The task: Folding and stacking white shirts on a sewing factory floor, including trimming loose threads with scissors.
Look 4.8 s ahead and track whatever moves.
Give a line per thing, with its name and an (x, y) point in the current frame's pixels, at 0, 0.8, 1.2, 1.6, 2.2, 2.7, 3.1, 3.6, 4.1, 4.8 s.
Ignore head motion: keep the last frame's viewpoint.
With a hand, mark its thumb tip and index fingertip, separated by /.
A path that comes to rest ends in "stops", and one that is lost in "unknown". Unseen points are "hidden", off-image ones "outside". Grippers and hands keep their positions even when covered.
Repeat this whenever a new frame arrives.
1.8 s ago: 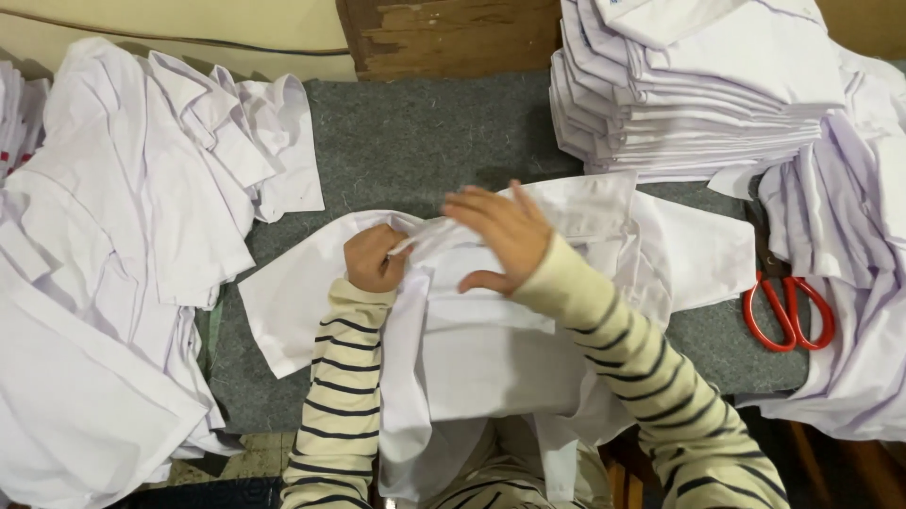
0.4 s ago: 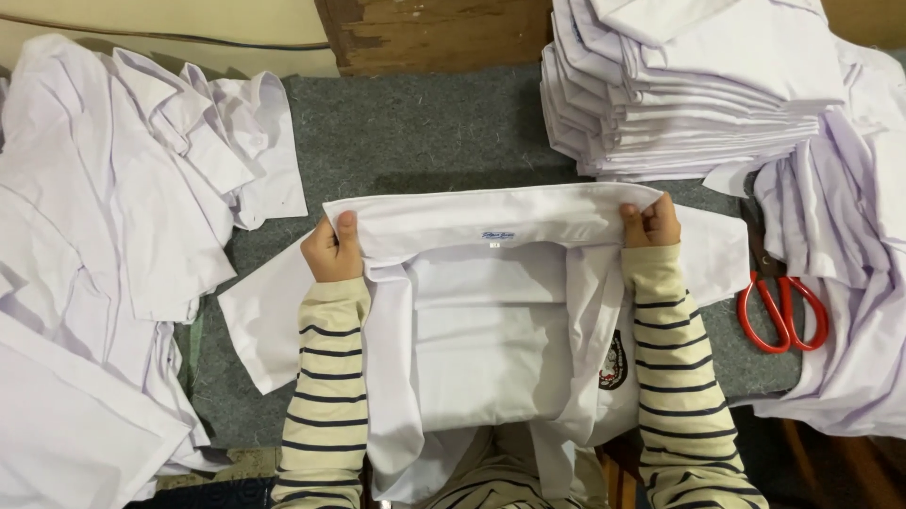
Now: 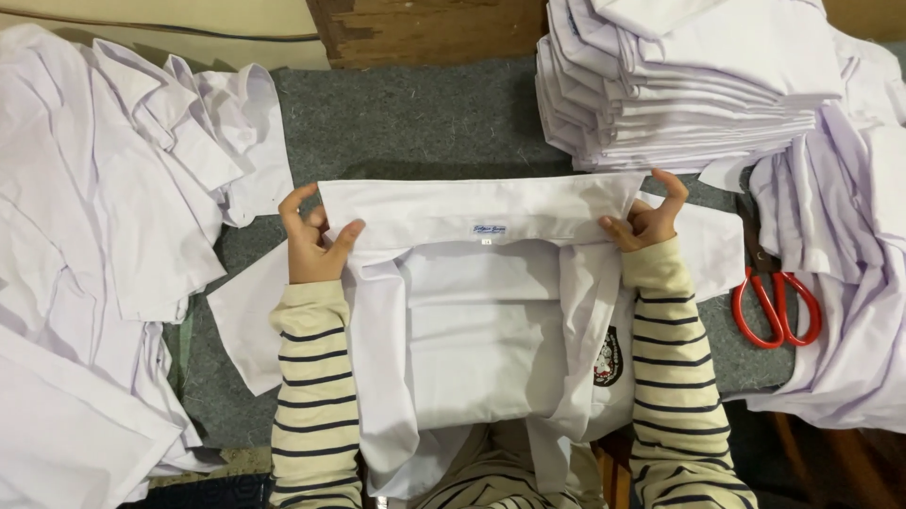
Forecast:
left hand: (359, 223)/(309, 189) (371, 234)/(348, 203) (372, 229)/(352, 216) (369, 222)/(352, 228) (364, 218)/(355, 217) (496, 220)/(487, 187) (490, 202)/(488, 193) (493, 202)/(493, 195) (477, 188)/(476, 183) (468, 197)/(470, 186)
right hand: (607, 224)/(657, 178) (606, 221)/(628, 185) (606, 217)/(616, 197) (609, 209)/(617, 210) (603, 207)/(608, 206) (605, 204)/(609, 204) (605, 213)/(611, 194) (497, 206)/(506, 188) (594, 213)/(617, 217) (490, 196)/(500, 189)

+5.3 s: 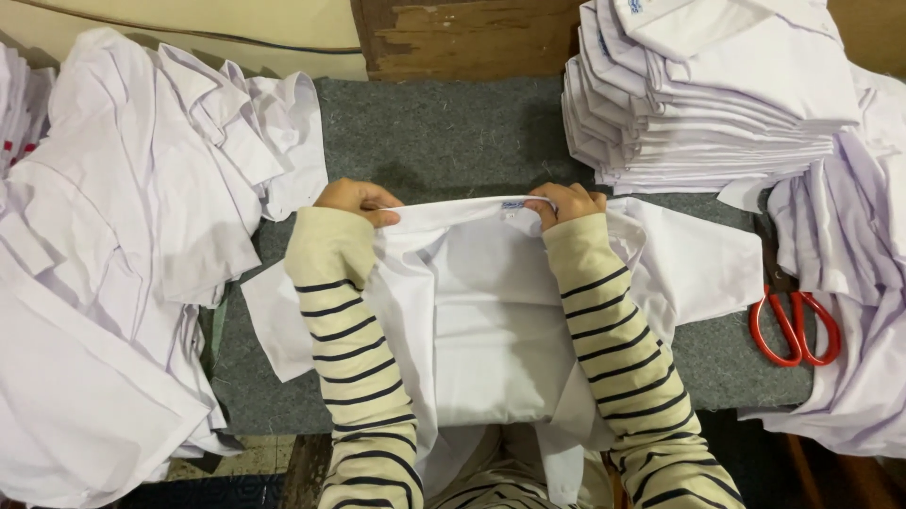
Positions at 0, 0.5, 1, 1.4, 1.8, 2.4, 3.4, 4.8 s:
white short-sleeved shirt with pocket badge: (495, 318) (498, 317) (501, 316) (504, 315) (509, 313) (514, 316) (499, 308) (506, 313)
left hand: (400, 221)/(399, 207) (387, 220)/(378, 211) (450, 207)/(449, 196) (526, 213)/(528, 209) (515, 192)/(519, 190) (534, 189)/(511, 207) (516, 179)/(512, 180) (532, 184)/(526, 176)
right hand: (523, 201)/(532, 199) (522, 202)/(531, 201) (525, 202)/(534, 201) (537, 201)/(543, 190) (585, 203)/(602, 201) (558, 405)/(584, 400) (692, 232)/(708, 217) (549, 185)/(553, 180)

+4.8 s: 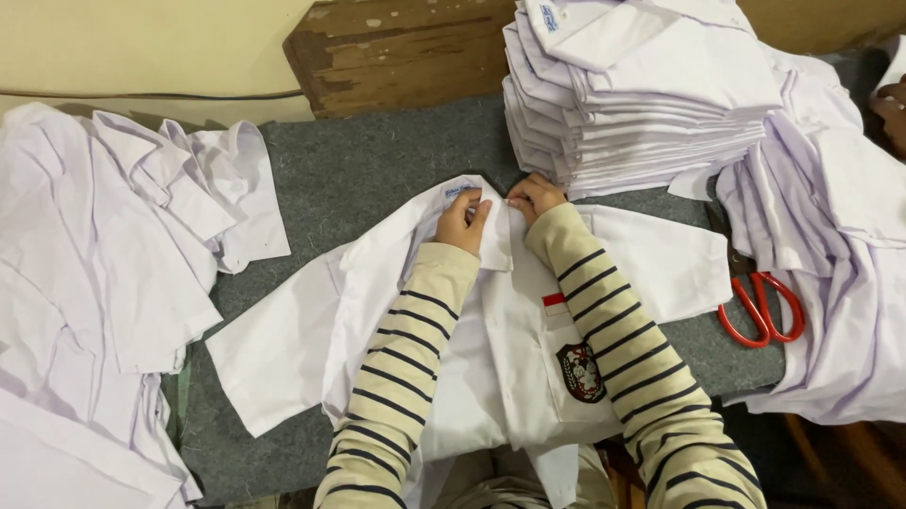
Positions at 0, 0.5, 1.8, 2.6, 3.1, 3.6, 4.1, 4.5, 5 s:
left hand: (487, 202)/(482, 194) (485, 205)/(481, 194) (478, 216)/(477, 178) (478, 219)/(462, 175) (476, 223)/(451, 168) (474, 219)/(452, 172) (481, 212)/(480, 194) (464, 208)/(475, 192) (350, 418)/(336, 396)
right hand: (505, 200)/(508, 195) (506, 202)/(508, 199) (505, 205)/(504, 201) (504, 206)/(507, 202) (503, 205)/(505, 202) (505, 200)/(515, 201) (512, 200)/(520, 192) (477, 236)/(483, 228) (474, 234)/(481, 228)

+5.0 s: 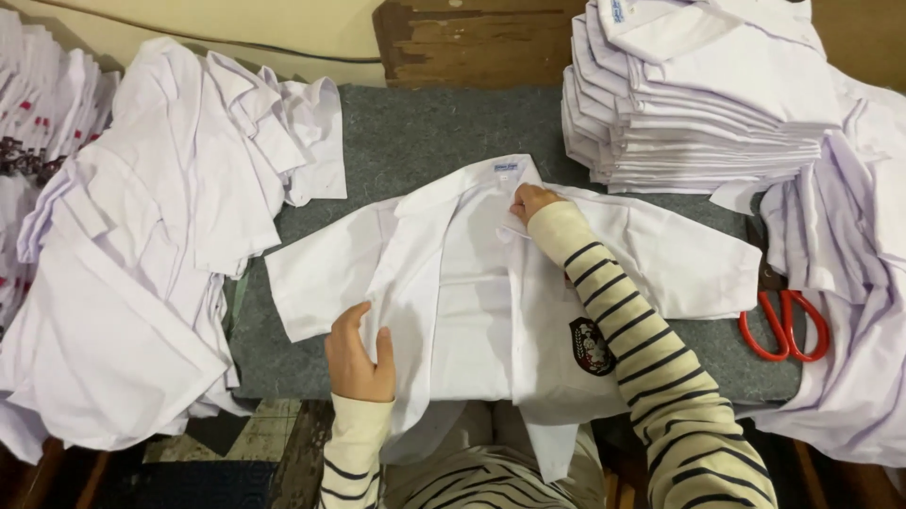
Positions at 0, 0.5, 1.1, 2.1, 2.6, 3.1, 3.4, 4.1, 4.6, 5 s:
white short-sleeved shirt with pocket badge: (490, 305) (492, 308) (501, 312) (497, 312) (506, 310) (504, 310) (505, 306) (506, 307) (510, 302) (509, 300)
left hand: (378, 330)/(369, 309) (439, 377)/(438, 355) (492, 395)/(488, 356) (441, 462)/(443, 460) (501, 479)/(495, 439) (300, 284)/(281, 297) (263, 291)/(252, 300) (450, 182)/(449, 173) (458, 189)/(456, 178) (460, 181)/(457, 172)
right hand: (514, 208)/(522, 204) (506, 205)/(506, 206) (426, 194)/(458, 177) (484, 175)/(487, 172) (483, 174)/(488, 178) (480, 191)/(484, 172) (485, 189)/(487, 172) (484, 184)/(484, 176) (474, 167)/(486, 174) (491, 161)/(487, 162)

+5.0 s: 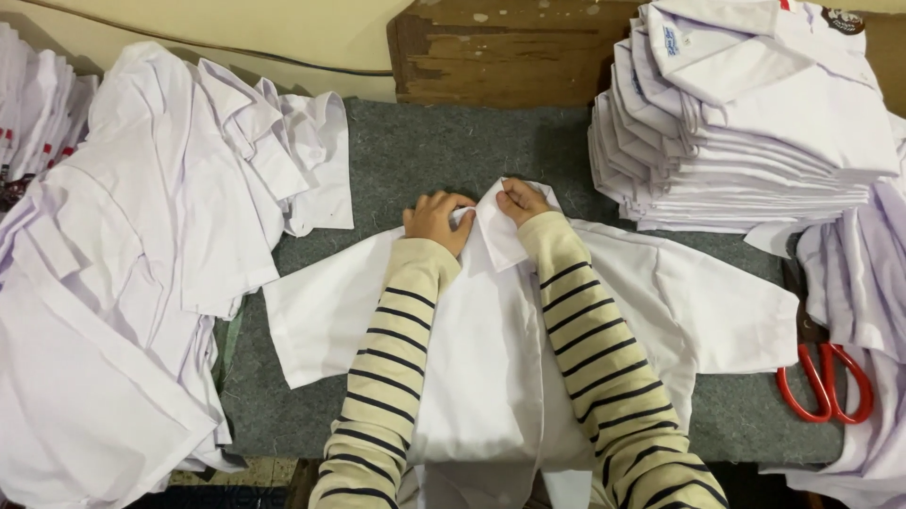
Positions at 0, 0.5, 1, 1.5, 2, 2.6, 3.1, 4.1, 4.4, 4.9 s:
left hand: (472, 217)/(469, 206) (473, 211)/(471, 204) (471, 211)/(471, 208) (469, 211)/(471, 209) (470, 209)/(473, 204) (472, 209)/(471, 205) (470, 204)/(466, 204) (501, 221)/(500, 202) (500, 223)/(500, 196) (508, 235)/(520, 201)
right hand: (503, 190)/(499, 191) (500, 190)/(498, 188) (496, 197)/(498, 187) (497, 200)/(501, 191) (497, 198)/(496, 192) (490, 191)/(500, 190) (499, 197)/(505, 191) (534, 224)/(538, 197) (536, 206)/(547, 189) (546, 190)/(550, 194)

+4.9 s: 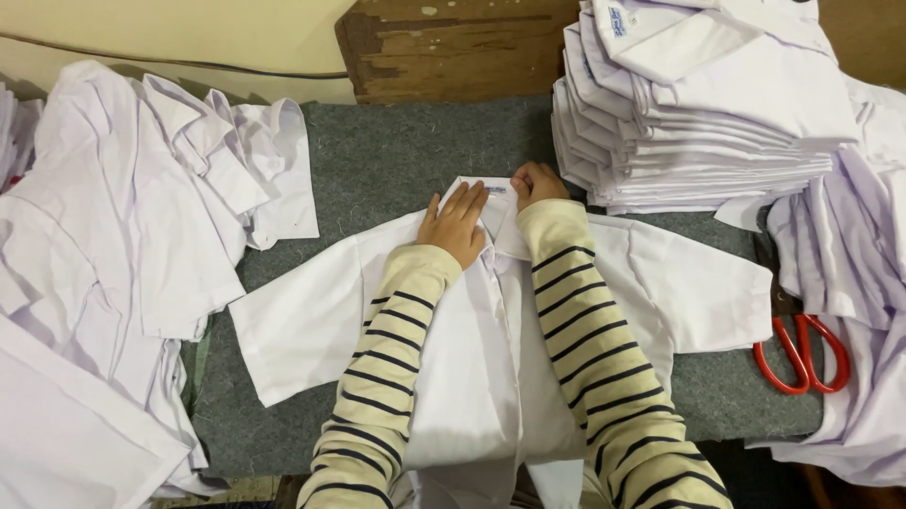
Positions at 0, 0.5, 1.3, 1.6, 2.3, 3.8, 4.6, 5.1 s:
left hand: (477, 228)/(486, 192) (479, 229)/(487, 187) (479, 229)/(485, 191) (479, 230)/(485, 192) (480, 231)/(485, 195) (509, 246)/(496, 251) (505, 255)/(501, 250) (508, 249)/(502, 237)
right hand: (512, 179)/(517, 183) (512, 170)/(520, 175) (510, 180)/(514, 177) (510, 180)/(515, 177) (510, 181)/(515, 180) (523, 430)/(536, 436) (520, 455)/(529, 446) (513, 479)/(531, 459)

